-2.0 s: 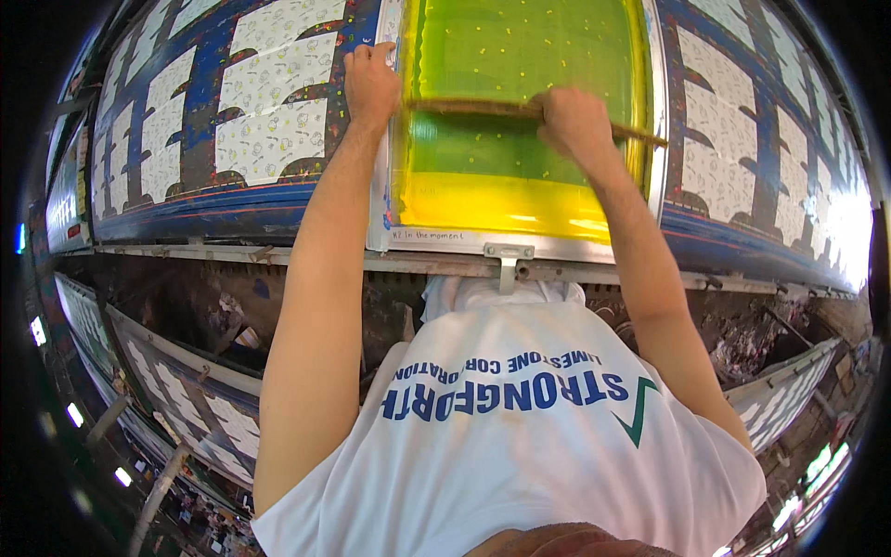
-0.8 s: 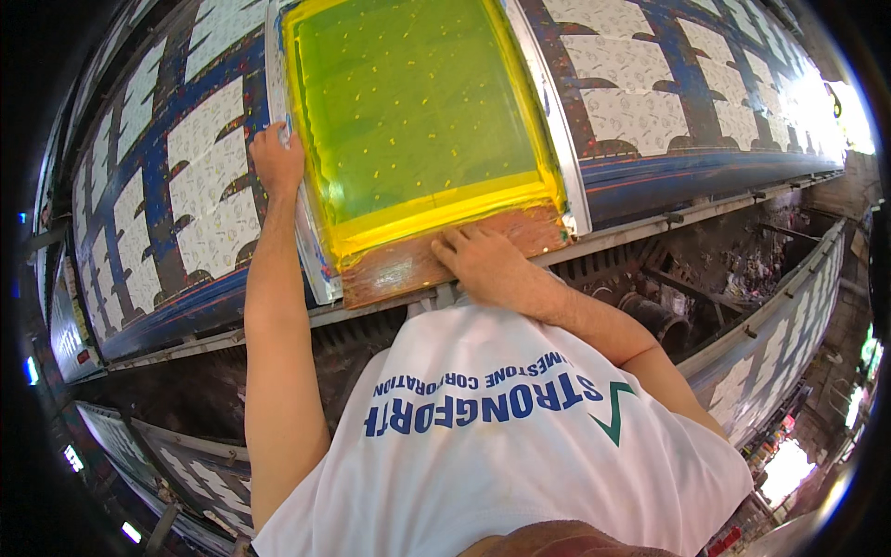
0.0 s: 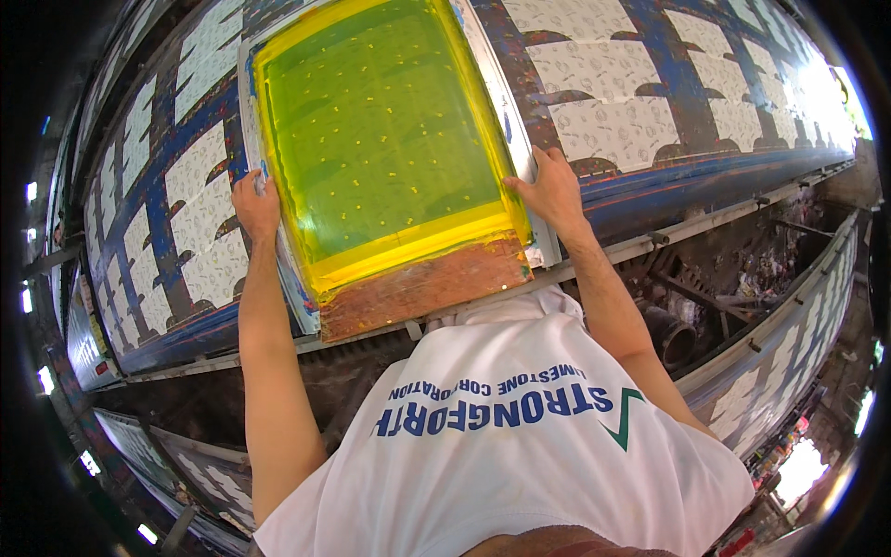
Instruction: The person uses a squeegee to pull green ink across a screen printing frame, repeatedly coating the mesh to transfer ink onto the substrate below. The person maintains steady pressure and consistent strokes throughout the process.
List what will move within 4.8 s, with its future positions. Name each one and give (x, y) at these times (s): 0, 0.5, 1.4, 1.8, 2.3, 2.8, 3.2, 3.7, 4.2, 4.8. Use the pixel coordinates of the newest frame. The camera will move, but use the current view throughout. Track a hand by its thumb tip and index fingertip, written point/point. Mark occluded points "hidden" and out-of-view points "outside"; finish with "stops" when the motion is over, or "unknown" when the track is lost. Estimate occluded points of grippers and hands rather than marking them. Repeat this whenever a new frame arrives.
wooden squeegee: (425, 290) (425, 290) (425, 290) (425, 290) (425, 290) (626, 215) (632, 205) (570, 45) outside (571, 44)
screen printing frame with green mesh: (383, 139) (387, 132) (585, 80) (598, 85) (601, 87) (588, 94) (589, 84) (585, 93) stops
left hand: (268, 180)/(258, 170) (266, 179)/(256, 171) (447, 94)/(435, 79) (463, 93)/(451, 78) (467, 97)/(454, 78) (482, 89)/(470, 74) (477, 87)/(473, 72) (469, 102)/(473, 80) (466, 111)/(474, 87) (466, 104)/(473, 79)
right hand: (515, 180)/(535, 158) (524, 172)/(538, 151) (683, 139)/(687, 124) (692, 143)/(695, 127) (695, 148)/(701, 131) (672, 222)/(656, 200) (653, 208)/(643, 186) (591, 53)/(582, 44) outside (590, 46)/(587, 40)

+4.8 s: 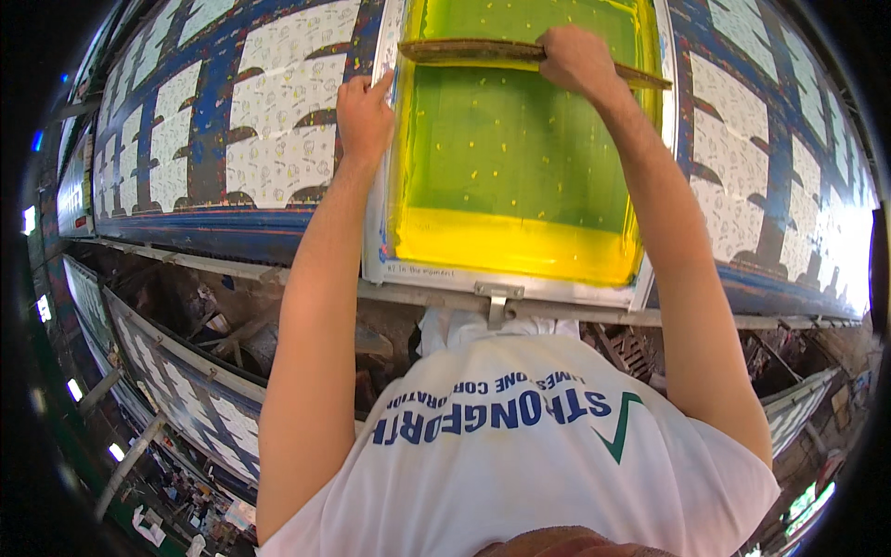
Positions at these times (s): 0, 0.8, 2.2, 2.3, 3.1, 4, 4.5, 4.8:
wooden squeegee: (535, 54) (529, 225) (512, 281) stops
screen printing frame with green mesh: (522, 118) (527, 122) (534, 130) (535, 125) (530, 113) (641, 125) (715, 167) (718, 169)
left hand: (377, 97)/(392, 73) (406, 85)/(398, 62) (378, 90)/(369, 70) (378, 89)/(369, 69) (392, 88)/(384, 69) (473, 61)/(464, 41) (617, 106)/(614, 85) (622, 116)/(619, 94)
right hand: (550, 62)/(552, 54) (553, 247)/(540, 228) (635, 239)/(656, 221) (633, 236)/(655, 220) (641, 231)/(660, 211) (716, 242)/(729, 219) (753, 257)/(761, 240) (754, 261)/(763, 244)

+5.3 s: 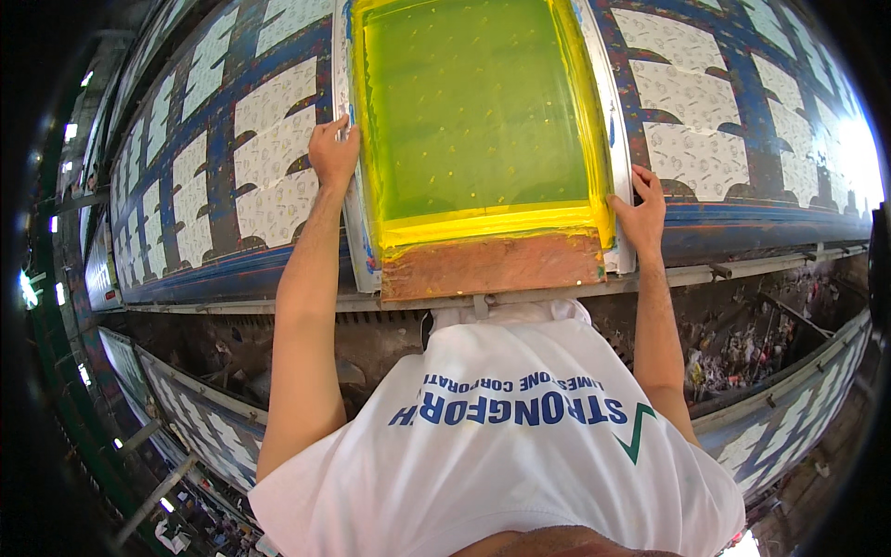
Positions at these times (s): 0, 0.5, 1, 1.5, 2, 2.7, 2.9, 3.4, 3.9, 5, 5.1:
wooden squeegee: (493, 267) (500, 266) (520, 246) (503, 144) (466, 10) outside outside (498, 114) (506, 225) (499, 271) (499, 271)
left hand: (354, 129)/(345, 116) (356, 124)/(354, 114) (359, 114)/(355, 124) (357, 127)/(356, 116) (350, 137)/(356, 115) (346, 141)/(355, 117) (347, 141)/(356, 117) (355, 132)/(358, 109) (361, 118)/(361, 103) (350, 125)/(342, 113) (350, 126)/(342, 114)
right hand: (614, 198)/(627, 171) (536, 291)/(522, 252) (525, 259)/(502, 225) (496, 161)/(489, 148) (466, 8)/(470, 5) outside outside (511, 119)/(503, 113) (518, 235)/(505, 220) (577, 230)/(590, 200) (609, 196)/(625, 174)

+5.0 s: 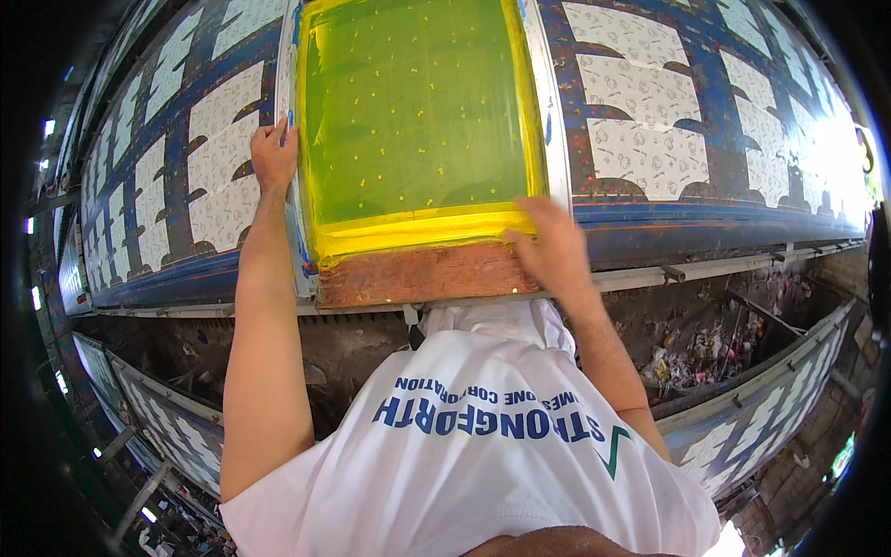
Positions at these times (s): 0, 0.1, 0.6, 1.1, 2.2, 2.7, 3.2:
wooden squeegee: (429, 274) (429, 274) (429, 274) (429, 274) (429, 274) (429, 274) (625, 246)
screen printing frame with green mesh: (418, 118) (420, 116) (418, 109) (488, 86) (642, 108) (634, 133) (614, 135)
left hand: (293, 128)/(285, 117) (293, 130)/(286, 118) (293, 133)/(285, 120) (325, 102)/(317, 90) (502, 84)/(496, 66) (503, 83)/(492, 64) (518, 81)/(502, 62)
right hand: (509, 232)/(523, 201) (547, 196)/(566, 173) (555, 188)/(573, 171) (628, 174)/(642, 153) (722, 189)/(725, 176) (717, 182)/(724, 171) (682, 275)/(677, 236)

